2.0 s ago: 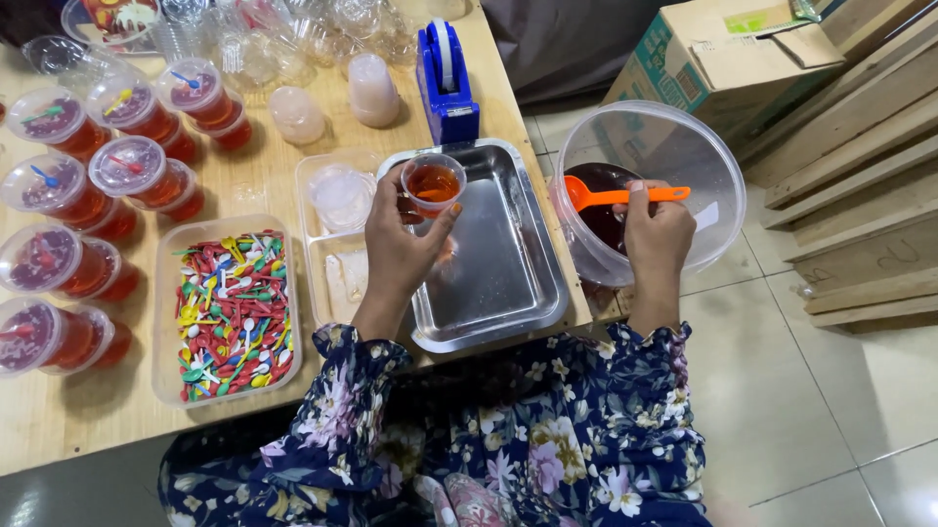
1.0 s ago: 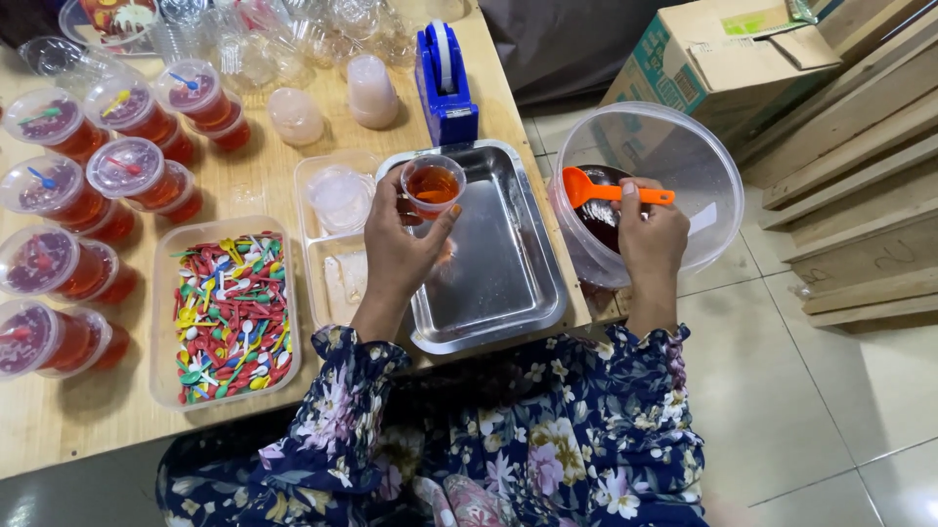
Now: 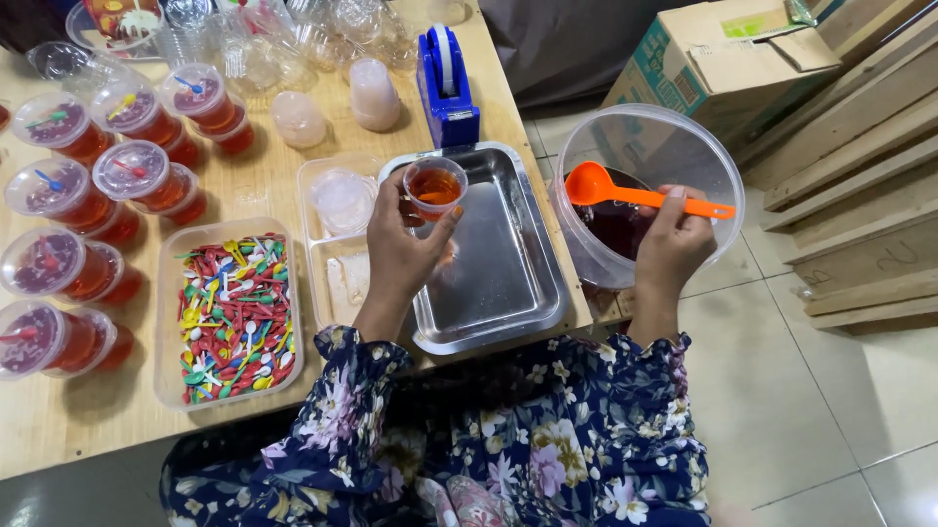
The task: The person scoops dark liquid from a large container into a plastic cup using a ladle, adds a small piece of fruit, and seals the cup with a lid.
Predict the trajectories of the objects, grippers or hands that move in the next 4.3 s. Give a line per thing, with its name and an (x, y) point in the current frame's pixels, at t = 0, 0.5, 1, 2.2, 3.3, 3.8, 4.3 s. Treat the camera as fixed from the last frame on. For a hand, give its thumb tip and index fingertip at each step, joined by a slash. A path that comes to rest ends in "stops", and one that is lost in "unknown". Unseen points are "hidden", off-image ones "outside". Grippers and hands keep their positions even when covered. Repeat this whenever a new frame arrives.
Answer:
orange plastic ladle: (623, 193) (614, 163) (470, 184) (504, 212) (492, 215) (483, 215) (469, 195)
small clear plastic cup: (435, 190) (434, 190) (433, 193) (438, 199) (460, 225) (447, 228) hidden
left hand: (460, 207)/(412, 168) (460, 208)/(411, 167) (461, 208)/(415, 168) (460, 220)/(415, 160) (471, 248)/(443, 194) (441, 227)/(403, 176) (233, 181)/(272, 174)
right hand: (676, 191)/(656, 195) (715, 165)/(685, 165) (508, 229)/(497, 215) (531, 275)/(541, 248) (508, 280)/(521, 259) (507, 274)/(515, 252) (353, 184)/(346, 171)

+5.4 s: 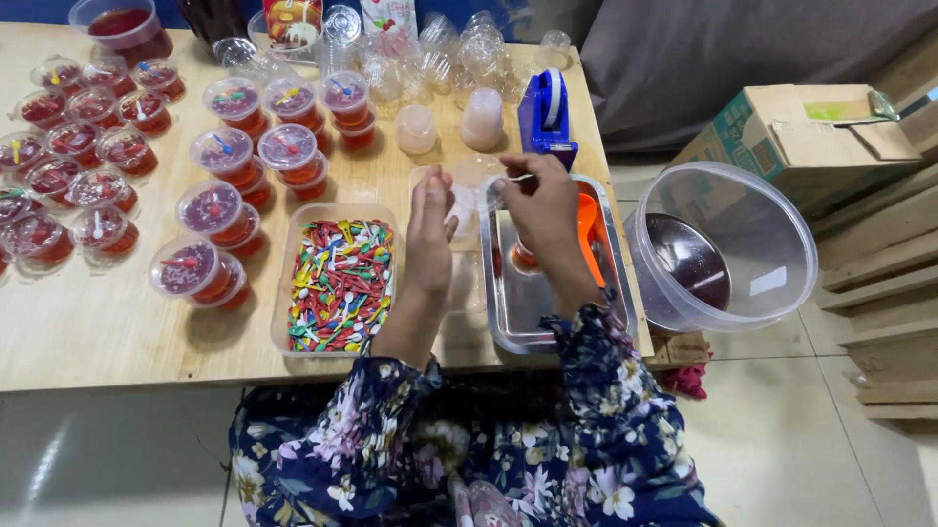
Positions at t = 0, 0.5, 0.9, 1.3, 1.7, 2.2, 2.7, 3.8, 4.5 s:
small clear plastic cup: (523, 256) (540, 252) (538, 250) (540, 248) (541, 248) (537, 249) (542, 247) (543, 239) (541, 237)
clear round plastic lid: (495, 193) (541, 238) (540, 238) (541, 237) (542, 236) (539, 236) (544, 234) (544, 225) (542, 224)
left hand: (432, 180)/(438, 167) (534, 229)/(519, 196) (525, 228)/(522, 182) (530, 230)/(527, 187) (529, 230)/(522, 186) (532, 218)/(526, 207) (540, 238)/(527, 197) (533, 219)/(539, 180) (537, 218)/(530, 180)
right hand: (497, 184)/(501, 160) (564, 232)/(567, 215) (565, 233)/(561, 225) (563, 232)/(560, 226) (559, 234)/(560, 229) (555, 239)/(559, 236) (552, 221)/(556, 219) (555, 207)/(555, 207) (556, 222)/(559, 222)

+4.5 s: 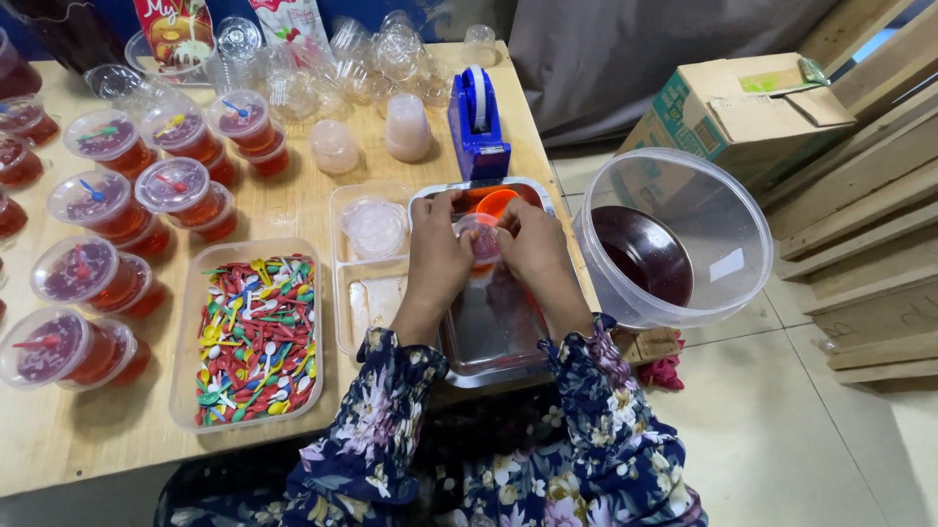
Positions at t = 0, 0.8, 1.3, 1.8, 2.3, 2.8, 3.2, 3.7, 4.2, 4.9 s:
left hand: (471, 232)/(458, 191) (482, 237)/(466, 193) (475, 230)/(457, 193) (477, 226)/(470, 208) (481, 237)/(471, 207) (474, 230)/(456, 190) (473, 228)/(461, 191) (477, 241)/(452, 192) (462, 222)/(451, 194) (188, 324)/(198, 297)
right hand: (495, 232)/(498, 232) (492, 222)/(497, 222) (496, 238)/(502, 237) (486, 219)/(491, 218) (486, 222)/(486, 211) (495, 233)/(499, 227) (482, 220)/(489, 216) (484, 222)/(493, 222) (485, 226)/(495, 225) (290, 309)/(288, 302)

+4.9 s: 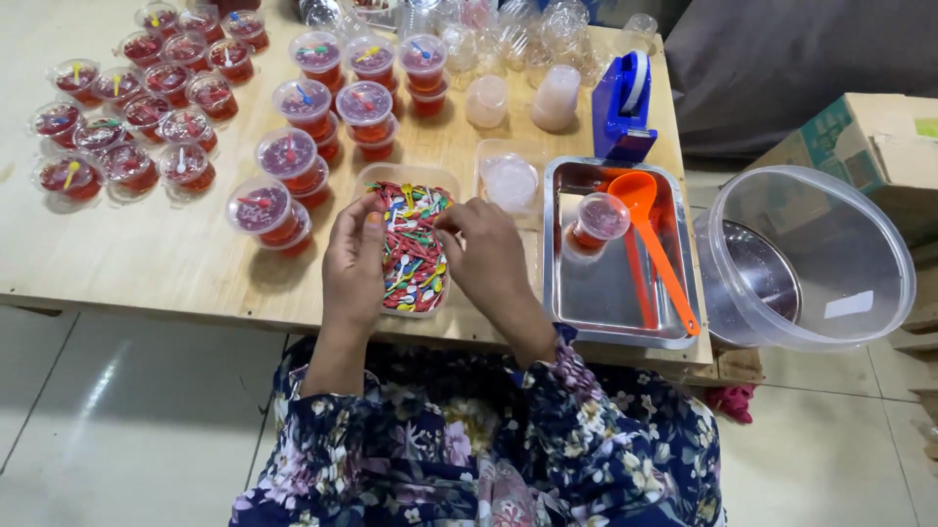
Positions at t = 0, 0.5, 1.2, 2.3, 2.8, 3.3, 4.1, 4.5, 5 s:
tiny red plastic spoon: hidden hidden (381, 227) (463, 235) (618, 197) (604, 204) stops
strip of clear tape: hidden hidden hidden hidden hidden hidden hidden (625, 118) (622, 138)
left hand: (378, 218)/(380, 201) (333, 216)/(341, 200) (376, 235)/(375, 213) (452, 237)/(459, 233) (601, 208)/(609, 206) (595, 211)/(592, 210) (613, 116)/(604, 128) (622, 118)/(622, 122) (620, 138)/(620, 142)
right hand: (437, 233)/(437, 226) (370, 260)/(376, 256) (388, 237)/(384, 226) (467, 244)/(466, 225) (621, 205)/(620, 196) (604, 208)/(602, 205) (632, 118)/(631, 130) (630, 118)/(632, 119) (630, 139)/(631, 144)

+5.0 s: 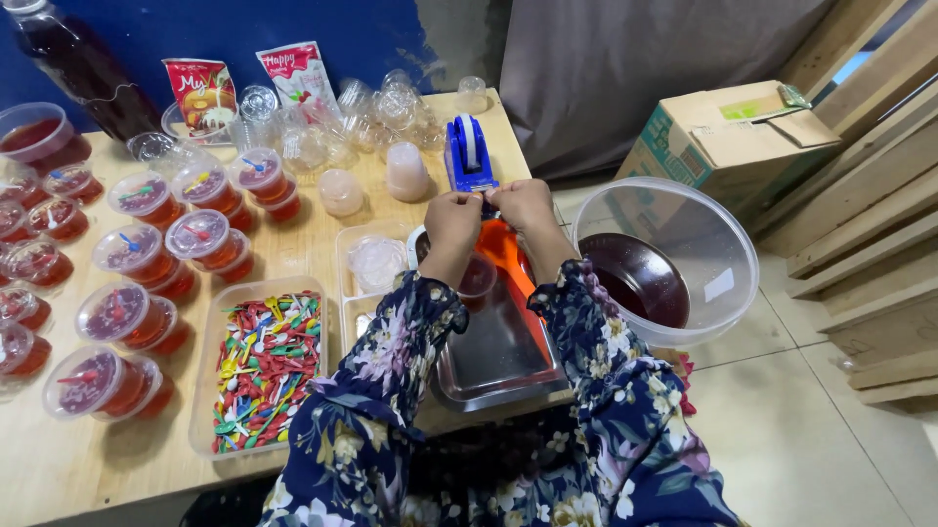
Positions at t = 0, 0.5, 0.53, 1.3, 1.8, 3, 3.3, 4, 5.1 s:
strip of clear tape: (484, 196) (483, 204) (484, 207) (482, 242) (482, 244) (468, 261) (468, 261) (471, 268) hidden
left hand: (480, 198)/(482, 200) (477, 212)/(485, 211) (478, 211)/(484, 209) (478, 237)/(474, 243) (475, 249)/(475, 246) (471, 273)/(467, 210) (472, 274)/(468, 210) (462, 260)/(454, 208) (471, 276)/(462, 210)
right hand: (492, 195)/(495, 198) (493, 204)/(495, 206) (494, 205)/(495, 207) (481, 253)/(479, 245) (492, 244)/(489, 226) (469, 262)/(471, 259) (471, 263)/(471, 255) (467, 268)/(470, 248) (472, 261)/(472, 249)

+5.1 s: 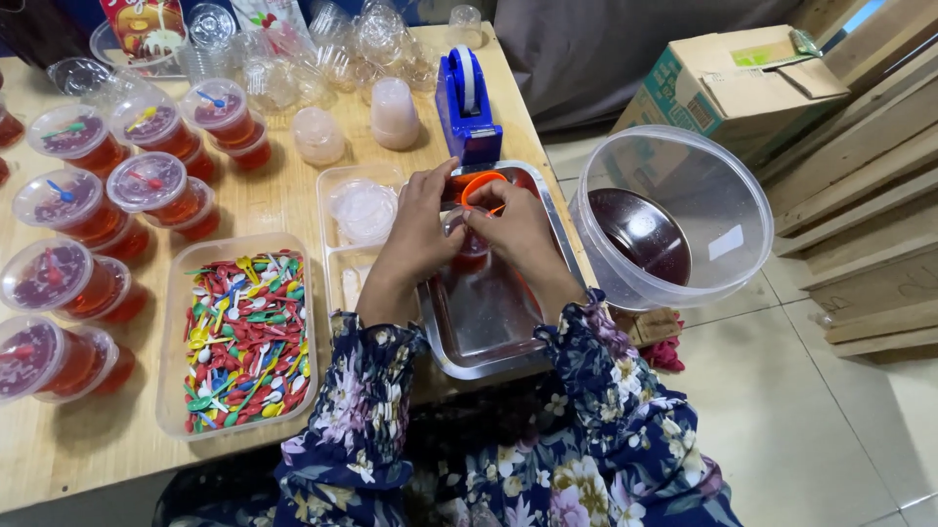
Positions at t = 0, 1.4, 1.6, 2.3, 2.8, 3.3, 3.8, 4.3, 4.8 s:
right hand: (466, 215)/(466, 202) (464, 220)/(466, 206) (471, 215)/(468, 206) (463, 232)/(461, 208) (465, 222)/(462, 210) (460, 239)/(459, 209) (460, 226)/(459, 208) (472, 213)/(463, 205) (463, 239)/(461, 206)

